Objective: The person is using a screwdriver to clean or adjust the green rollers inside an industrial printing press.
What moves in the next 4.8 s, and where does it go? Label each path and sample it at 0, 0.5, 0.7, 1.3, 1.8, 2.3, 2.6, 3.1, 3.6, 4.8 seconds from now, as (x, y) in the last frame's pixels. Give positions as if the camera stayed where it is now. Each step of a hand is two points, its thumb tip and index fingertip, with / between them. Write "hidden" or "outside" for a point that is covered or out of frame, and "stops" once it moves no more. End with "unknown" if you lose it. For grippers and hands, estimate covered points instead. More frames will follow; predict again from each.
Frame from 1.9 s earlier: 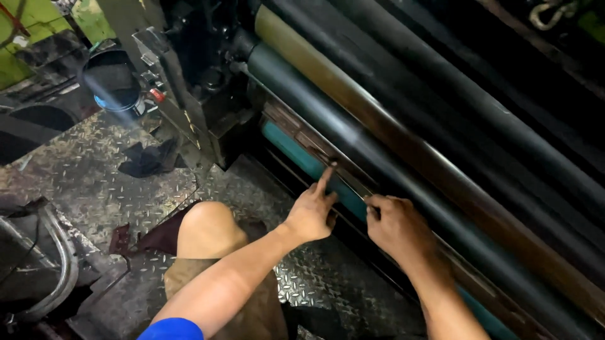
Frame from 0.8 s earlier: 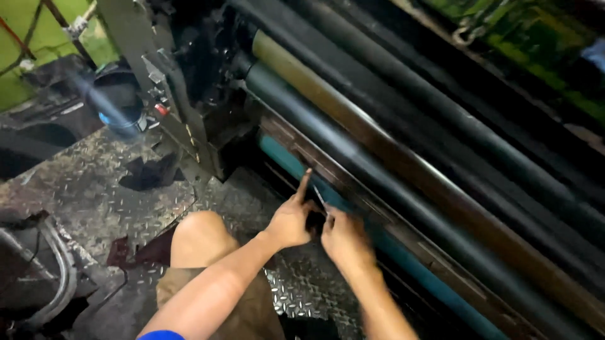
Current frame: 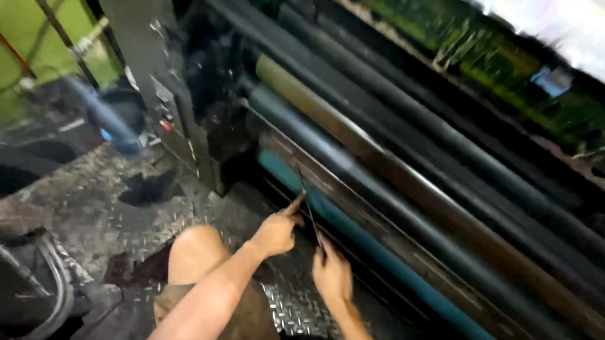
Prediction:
long thin screwdriver: (312, 219) (315, 272) (321, 250) (325, 208) (318, 200) (311, 195) (306, 189) (297, 183) (289, 185) (285, 170)
left hand: (290, 233)/(300, 228) (259, 259)/(256, 254) (268, 234)/(264, 229) (306, 217)/(301, 174) (303, 214)/(302, 174) (296, 208)/(296, 167) (294, 208)/(292, 164) (289, 207)/(284, 159) (284, 204)/(276, 158) (280, 198)/(272, 150)
right hand: (319, 252)/(319, 235) (340, 308)/(336, 292) (340, 283)/(337, 264) (337, 223)/(333, 214) (328, 219)/(325, 211) (320, 210)/(316, 205) (314, 207)/(311, 203) (304, 200)/(302, 194) (300, 197)/(296, 192) (295, 191)/(291, 189)

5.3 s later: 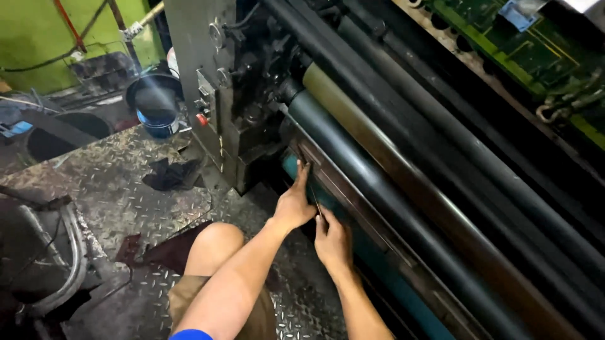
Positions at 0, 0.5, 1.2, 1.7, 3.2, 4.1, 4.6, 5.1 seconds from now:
long thin screwdriver: (315, 198) (322, 206) (329, 298) (335, 278) (335, 197) (324, 183) (330, 205) (320, 293)
left hand: (311, 210)/(308, 164) (307, 211)/(313, 170) (265, 273)/(268, 266) (275, 263)/(273, 258) (301, 224)/(294, 211) (306, 228)/(296, 209) (303, 225)/(297, 214) (275, 268)/(278, 255)
right hand: (320, 220)/(319, 209) (326, 232)/(327, 220) (349, 334)/(347, 320) (358, 308)/(355, 296) (342, 224)/(340, 211) (335, 202)/(334, 198) (341, 235)/(338, 224) (340, 314)/(335, 303)

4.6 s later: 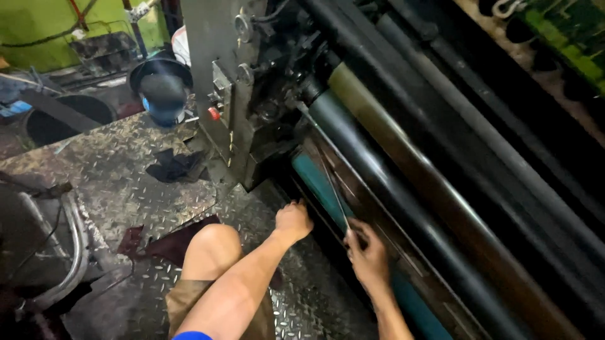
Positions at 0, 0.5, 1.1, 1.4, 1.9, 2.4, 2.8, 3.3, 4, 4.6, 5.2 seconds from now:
long thin screwdriver: (339, 203) (323, 290) (361, 230) (361, 226) (357, 221) (350, 209) (350, 205) (352, 212) (347, 232) (350, 253) (354, 212)
left hand: (307, 219)/(301, 208) (277, 261)/(280, 248) (337, 223)/(334, 180) (350, 220)/(348, 186) (344, 217)/(347, 188) (345, 219)/(340, 183) (343, 216)/(338, 179) (339, 216)/(338, 184) (346, 235)/(335, 203) (305, 241)/(302, 209) (329, 221)/(328, 174)
right hand: (349, 234)/(347, 222) (343, 312)/(338, 301) (375, 263)/(372, 247) (372, 247)/(368, 232) (370, 240)/(366, 231) (362, 233)/(359, 223) (361, 229)/(357, 217) (365, 236)/(360, 223) (353, 247)/(350, 241) (375, 282)/(367, 270) (369, 238)/(365, 225)

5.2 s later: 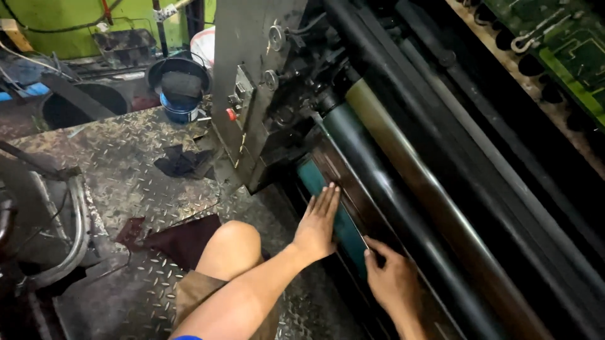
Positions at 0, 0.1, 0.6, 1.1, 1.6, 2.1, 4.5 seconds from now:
long thin screwdriver: (357, 229) (356, 228) (353, 219) (350, 213) (345, 206) (342, 206) hidden
left hand: (330, 235)/(336, 189) (333, 238)/(334, 189) (330, 231)/(329, 183) (328, 224)/(326, 181) (324, 229)/(322, 173) (320, 223)/(320, 171) (300, 335)/(295, 333)
right hand: (370, 256)/(367, 244) (368, 253)/(364, 241) (364, 244)/(362, 232) (360, 239)/(358, 229) (357, 232)/(354, 224) (353, 229)/(351, 221) unknown

